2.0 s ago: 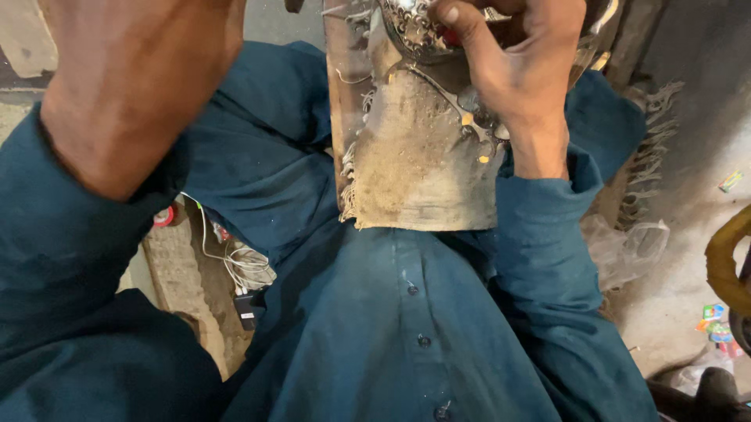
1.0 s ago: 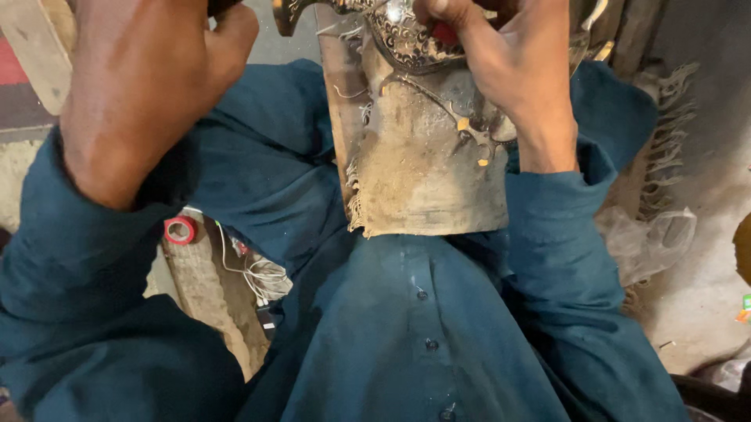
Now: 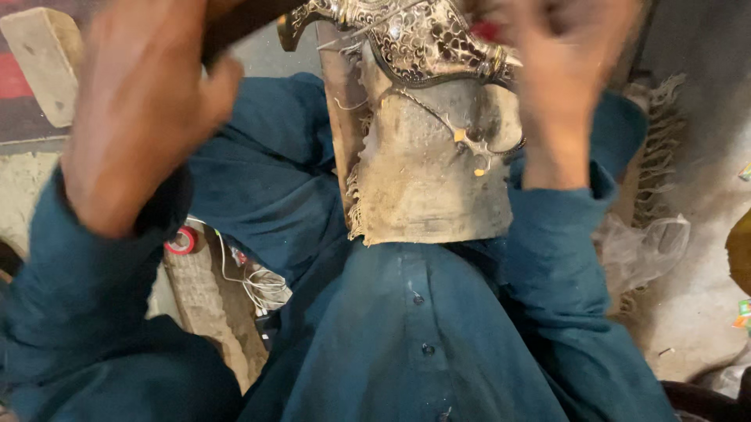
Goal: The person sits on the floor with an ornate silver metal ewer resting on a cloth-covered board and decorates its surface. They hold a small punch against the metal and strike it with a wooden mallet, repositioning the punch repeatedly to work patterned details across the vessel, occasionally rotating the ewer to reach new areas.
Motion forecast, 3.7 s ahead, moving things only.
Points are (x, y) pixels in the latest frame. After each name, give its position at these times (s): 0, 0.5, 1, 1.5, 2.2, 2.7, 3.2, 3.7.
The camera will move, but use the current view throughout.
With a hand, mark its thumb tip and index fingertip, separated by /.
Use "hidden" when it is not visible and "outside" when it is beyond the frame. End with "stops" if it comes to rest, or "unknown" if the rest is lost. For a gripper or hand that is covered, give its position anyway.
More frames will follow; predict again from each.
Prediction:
ornate silver ewer: (425, 42) (425, 42) (418, 53) (439, 23) (455, 55) (522, 125) (555, 158) (555, 158)
wooden stick mallet: (246, 21) (278, 238) (293, 245) stops
small metal punch: hidden hidden (599, 22) (615, 69) hidden hidden outside (744, 191)
left hand: (213, 84)/(203, 27) (276, 274)/(276, 233) (260, 36)/(268, 26) outside (379, 107)/(364, 105) (510, 164)/(493, 138) unknown
right hand: outside (592, 33)/(601, 44) outside/(569, 8) (573, 46)/(577, 79) (542, 10)/(553, 2) unknown

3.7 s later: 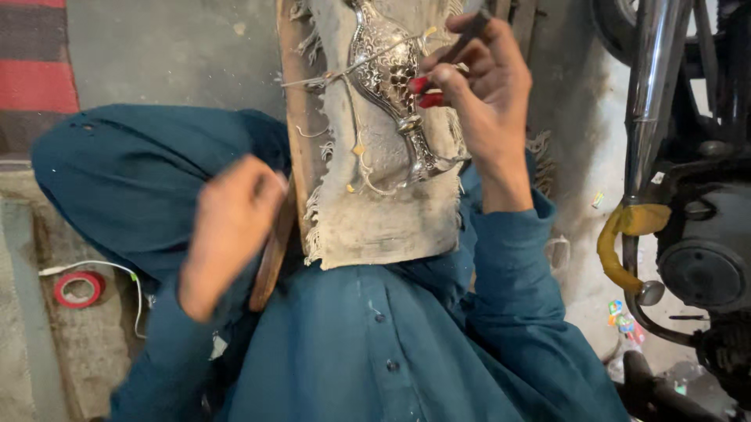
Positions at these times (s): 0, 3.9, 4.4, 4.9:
wooden stick mallet: (272, 252) hidden hidden (269, 70)
right hand: (435, 69)/(448, 25) (483, 47)/(498, 36) (474, 53)/(489, 42) (484, 35)/(496, 10)

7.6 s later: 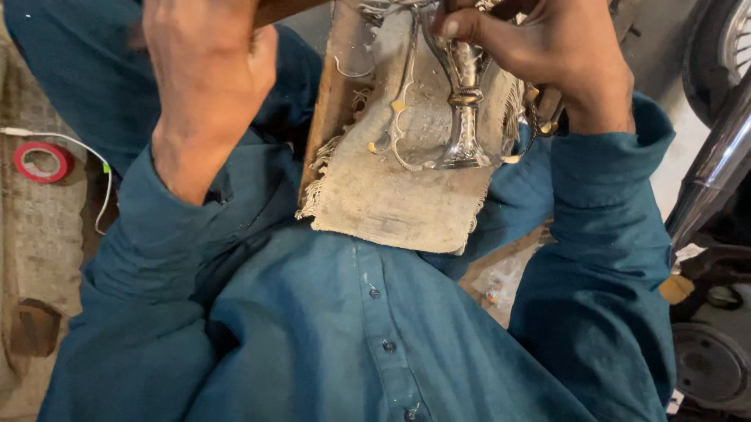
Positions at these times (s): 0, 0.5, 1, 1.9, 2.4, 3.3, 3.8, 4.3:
wooden stick mallet: (276, 9) outside outside outside outside hidden hidden hidden
right hand: (460, 28)/(457, 16) outside outside outside (381, 9)/outside (311, 16)/(315, 5) (296, 5)/outside (267, 1)/outside

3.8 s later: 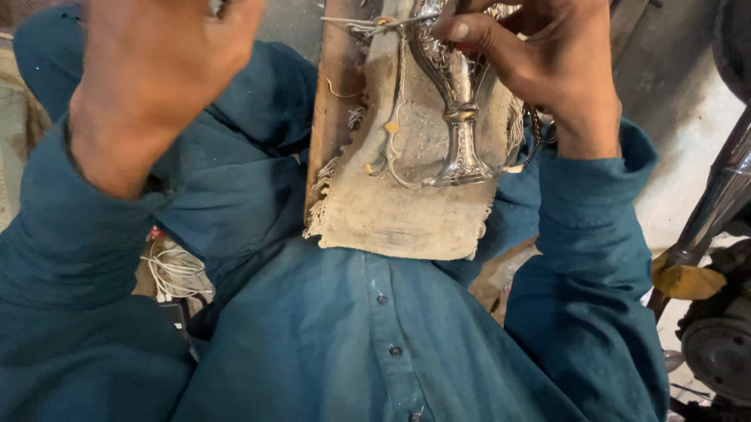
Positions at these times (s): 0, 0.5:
right hand: (462, 25)/(466, 18) (439, 25)/(442, 10)

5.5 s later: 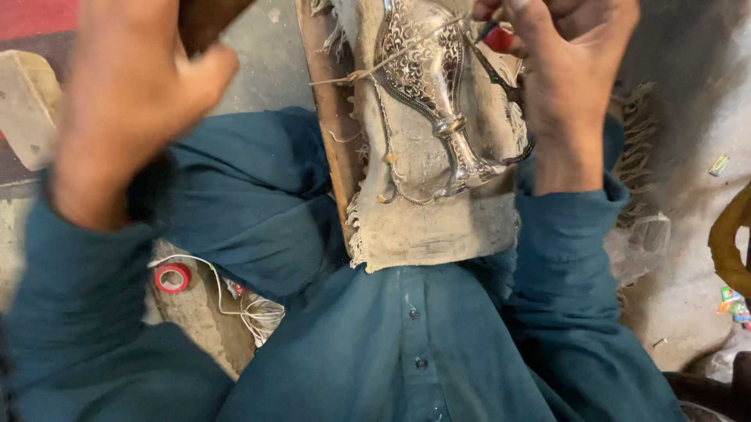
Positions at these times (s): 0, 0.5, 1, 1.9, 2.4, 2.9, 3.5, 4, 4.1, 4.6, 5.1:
wooden stick mallet: (211, 18) (165, 115) (163, 65) (222, 43) (261, 66) (282, 45) (276, 20) (308, 17) (274, 28) (341, 0) (268, 22)
small metal punch: (490, 23) (472, 31) (445, 15) outside outside hidden hidden outside outside outside outside
left hand: (214, 54)/outside (308, 146)/(275, 118) (302, 130)/(275, 106) (290, 111)/(247, 72) (292, 121)/(257, 90) (291, 97)/(259, 41) (283, 56)/outside (280, 62)/outside (287, 56)/outside (299, 49)/outside (300, 49)/outside
right hand: outside (462, 48)/(471, 20) (434, 32)/(445, 1) outside (415, 2)/outside outside outside outside outside outside (477, 1)/outside

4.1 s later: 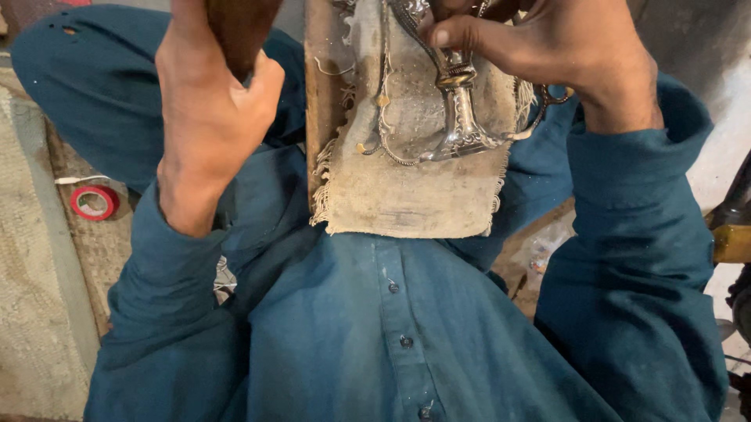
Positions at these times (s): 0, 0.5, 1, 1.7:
wooden stick mallet: (241, 29) (321, 20) (234, 21) (231, 11)
left hand: (253, 58)/outside (268, 54)/outside (269, 55)/outside (260, 55)/outside
right hand: (453, 42)/(456, 23) (462, 50)/(471, 26) (462, 53)/(468, 27) (461, 43)/(470, 16)

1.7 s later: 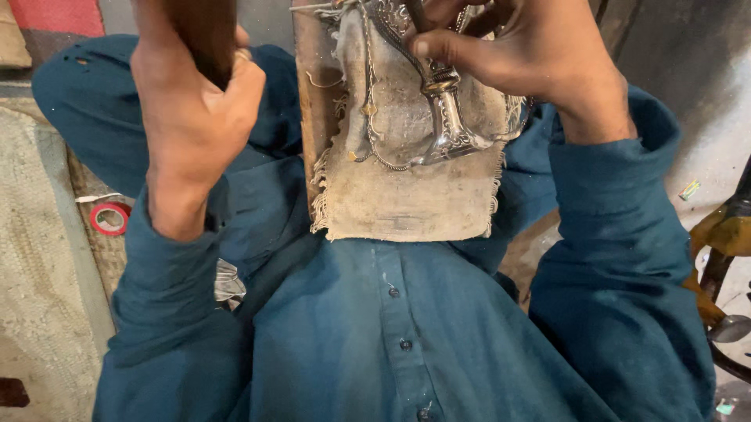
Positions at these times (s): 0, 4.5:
left hand: (238, 71)/outside (168, 61)/(165, 35)

